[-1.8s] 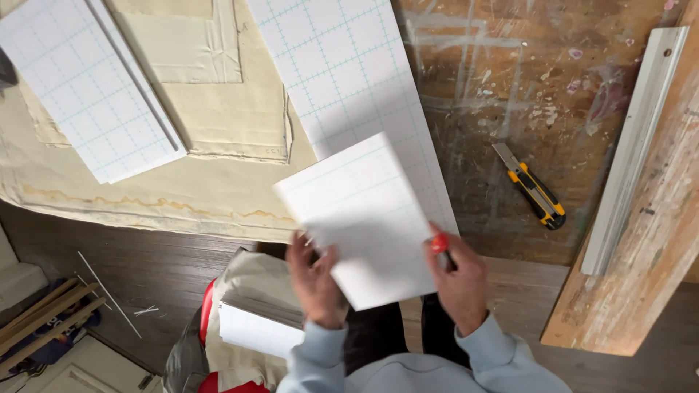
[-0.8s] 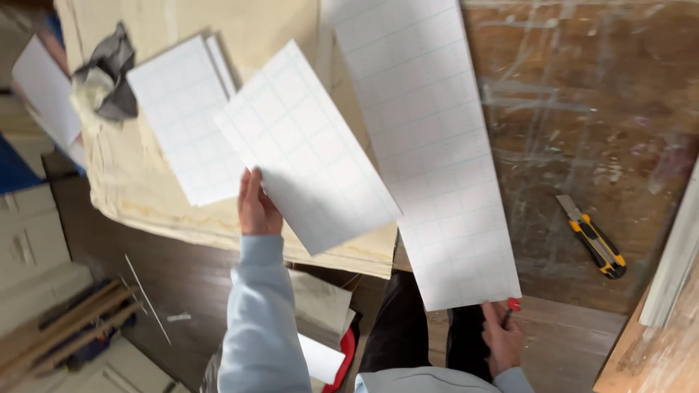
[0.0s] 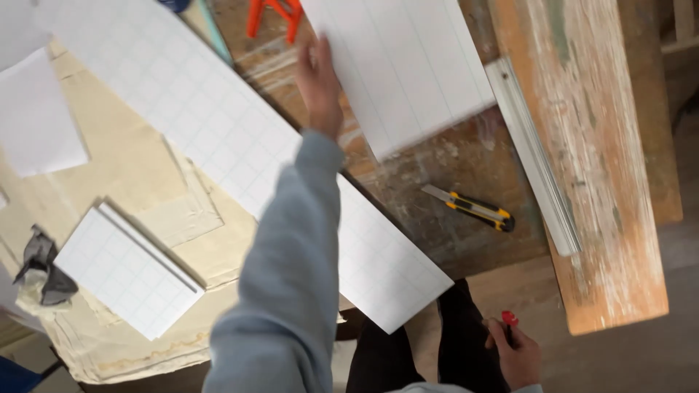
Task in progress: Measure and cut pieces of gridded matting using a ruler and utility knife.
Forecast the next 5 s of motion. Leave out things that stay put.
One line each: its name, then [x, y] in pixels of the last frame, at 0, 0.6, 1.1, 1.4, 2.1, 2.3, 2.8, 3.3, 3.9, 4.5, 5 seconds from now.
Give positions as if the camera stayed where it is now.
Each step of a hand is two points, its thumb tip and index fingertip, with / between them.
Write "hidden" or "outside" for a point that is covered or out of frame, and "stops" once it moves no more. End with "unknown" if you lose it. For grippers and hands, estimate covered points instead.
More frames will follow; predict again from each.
small rectangular gridded board: [399, 60] [402, 85] stops
pencil with red topper: [510, 331] [476, 167] [395, 100] [412, 113] stops
metal ruler: [534, 158] [534, 158] [534, 158] [513, 154] [479, 227] [478, 224] [497, 285] [493, 325] [643, 345] outside outside
yellow and black utility knife: [472, 209] [472, 209] [472, 209] [472, 209] [472, 209] [472, 209] [478, 292] [474, 330] [598, 354] outside outside
long gridded board strip: [235, 147] [235, 147] [235, 147] [235, 147] [235, 147] [235, 147] [235, 147] [298, 190] [368, 202] [479, 193] [473, 200]
left hand: [316, 41]/[323, 44] [333, 205]/[320, 184] [281, 253]/[262, 243] [286, 246]/[264, 236] [254, 221]/[224, 212] [241, 194]/[207, 189] [274, 241]/[266, 233] [368, 320]/[351, 321] [495, 343]/[484, 323] [454, 229]/[446, 221] [489, 236]/[488, 243]
right hand: [492, 321]/[488, 325] [485, 175]/[481, 158] [408, 96]/[401, 80] [506, 174]/[539, 143] [469, 232]/[486, 214] [465, 234]/[484, 216] [479, 309]/[494, 299] [478, 345]/[487, 335] [594, 372]/[609, 358] outside outside

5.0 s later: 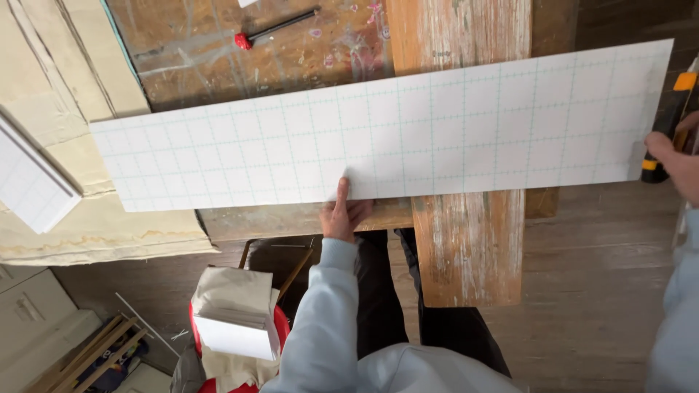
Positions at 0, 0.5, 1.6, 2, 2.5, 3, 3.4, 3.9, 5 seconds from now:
metal ruler: [688, 186] [450, 126] [420, 49] [416, 29] [423, 26] [418, 47] [423, 31] [428, 45] [436, 52]
yellow and black utility knife: [671, 118] [430, 154] [360, 126] [482, 107] [460, 151] [470, 152] [474, 167] [461, 161] [458, 157]
long gridded board strip: [388, 136] [391, 121] stops
left hand: [346, 183]/[355, 188] [427, 209]/[426, 171] [367, 132]/[376, 120] [443, 112]/[440, 79] [436, 99]/outside [440, 96]/outside [437, 109]/outside [438, 104]/outside [453, 134]/[435, 25]
right hand: [648, 145]/[662, 144] [421, 180]/[442, 172] [424, 122]/[445, 83] [438, 162]/[455, 134] [431, 163]/[457, 157] [440, 163]/[458, 155] [453, 191]/[482, 174] [451, 191]/[472, 164] [451, 187]/[470, 156]

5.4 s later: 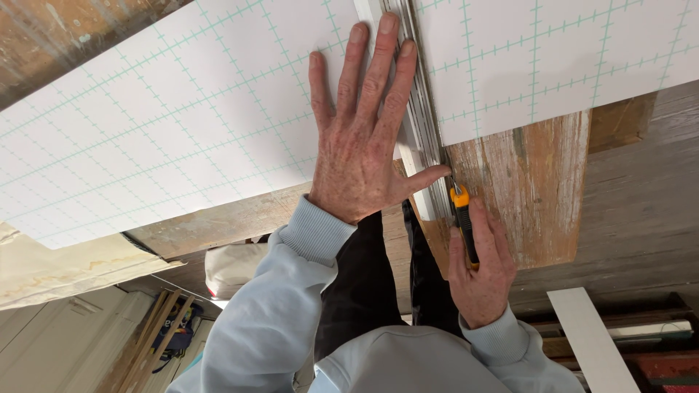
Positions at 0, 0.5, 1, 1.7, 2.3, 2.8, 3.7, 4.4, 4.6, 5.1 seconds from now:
metal ruler: [415, 84] [415, 82] [415, 81] [411, 76] [399, 67] [389, 29] [383, 18] [378, 12] [374, 12] outside
yellow and black utility knife: [464, 217] [464, 215] [466, 217] [465, 217] [460, 215] [458, 215] [453, 207] [464, 203] [447, 95] [418, 25]
left hand: [453, 181]/[406, 49] [451, 179]/[407, 47] [445, 174]/[405, 47] [451, 182]/[409, 46] [447, 173]/[398, 40] [433, 174]/[401, 29] [432, 166]/[393, 17] [428, 163]/[386, 7] [420, 162]/[387, 11] [415, 145]/[386, 19]
right hand: [456, 230]/[477, 199] [456, 230]/[475, 196] [460, 233]/[478, 198] [459, 233]/[478, 198] [459, 234]/[474, 193] [453, 231]/[469, 190] [448, 224]/[464, 186] [451, 216]/[473, 174] [438, 128]/[463, 69] [413, 66]/outside

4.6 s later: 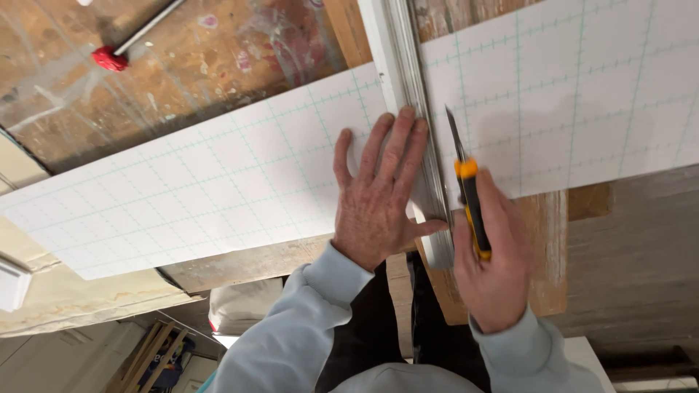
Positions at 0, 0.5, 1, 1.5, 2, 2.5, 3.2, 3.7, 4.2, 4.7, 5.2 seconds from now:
metal ruler: [406, 118] [399, 93] [402, 88] [398, 89] [400, 88] [399, 89] [405, 79] [419, 111] [422, 111] [430, 116] [429, 114]
yellow and black utility knife: [470, 191] [446, 137] [446, 136] [442, 138] [442, 138] [441, 135] [484, 237] [483, 258] [482, 255] stops
left hand: [444, 237]/[419, 122] [439, 220]/[417, 124] [438, 213]/[420, 125] [439, 211]/[419, 123] [441, 213]/[422, 124] [440, 213]/[419, 122] [440, 218]/[423, 111] [464, 224]/[430, 110] [472, 222]/[434, 111] [472, 223]/[432, 102] [468, 223]/[432, 103]
right hand: [461, 215]/[484, 173] [441, 166]/[458, 112] [442, 164]/[457, 114] [439, 162]/[454, 115] [438, 165]/[454, 116] [439, 162]/[452, 112] [471, 249]/[503, 220] [479, 270]/[495, 238] [476, 269]/[489, 236] [470, 268]/[487, 237] [472, 265]/[489, 234]

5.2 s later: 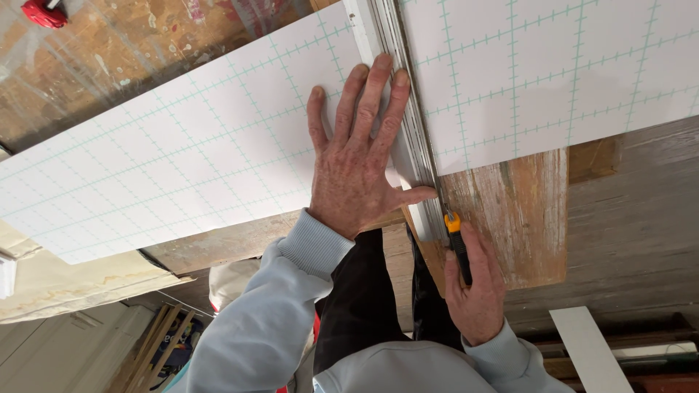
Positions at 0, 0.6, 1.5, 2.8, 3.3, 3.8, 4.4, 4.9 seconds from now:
metal ruler: [401, 95] [399, 95] [398, 94] [402, 97] [394, 88] [372, 60] [376, 48] [379, 60]
yellow and black utility knife: [458, 241] [458, 241] [456, 240] [470, 234] [476, 225] [414, 104] [410, 92] [426, 99]
left hand: [443, 212]/[402, 82] [445, 209]/[401, 84] [445, 207]/[399, 83] [453, 199]/[404, 83] [445, 193]/[393, 77] [422, 194]/[383, 86] [416, 185]/[391, 86] [419, 181]/[392, 89]
right hand: [451, 255]/[468, 224] [453, 256]/[468, 223] [451, 255]/[467, 221] [470, 254]/[478, 216] [467, 242]/[484, 203] [411, 138]/[424, 71] [410, 127]/[420, 63] [416, 128]/[436, 72]

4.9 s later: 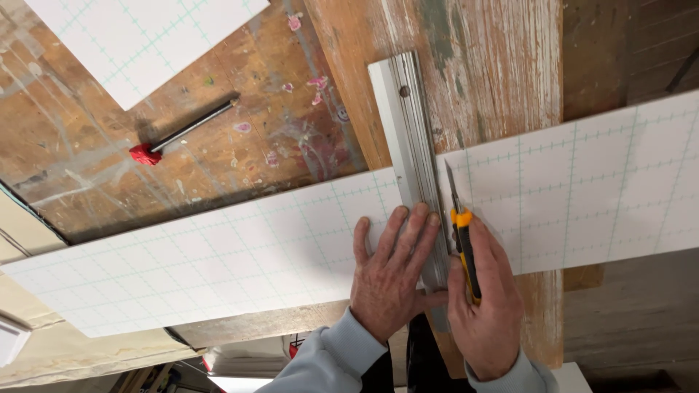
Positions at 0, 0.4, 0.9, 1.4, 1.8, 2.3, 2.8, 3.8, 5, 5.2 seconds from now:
metal ruler: [416, 186] [418, 184] [415, 184] [419, 184] [420, 178] [420, 176] [420, 175] [405, 182] [404, 171] [404, 169]
yellow and black utility knife: [465, 239] [456, 228] [483, 239] [494, 112] [477, 87] [477, 87] [477, 83] [472, 193] [447, 220] [450, 219]
left hand: [455, 292]/[431, 216] [452, 285]/[433, 216] [454, 287]/[432, 217] [455, 306]/[436, 216] [458, 305]/[435, 213] [458, 303]/[435, 211] [457, 302]/[434, 209] [438, 283]/[422, 200] [439, 245]/[421, 190] [447, 244]/[424, 186]
right hand: [456, 260]/[475, 221] [451, 252]/[467, 211] [456, 243]/[491, 203] [435, 147]/[465, 116] [421, 137]/[447, 94] [424, 135]/[445, 93] [422, 133]/[447, 102] [434, 215]/[460, 195] [441, 238]/[459, 195] [445, 240]/[460, 196]

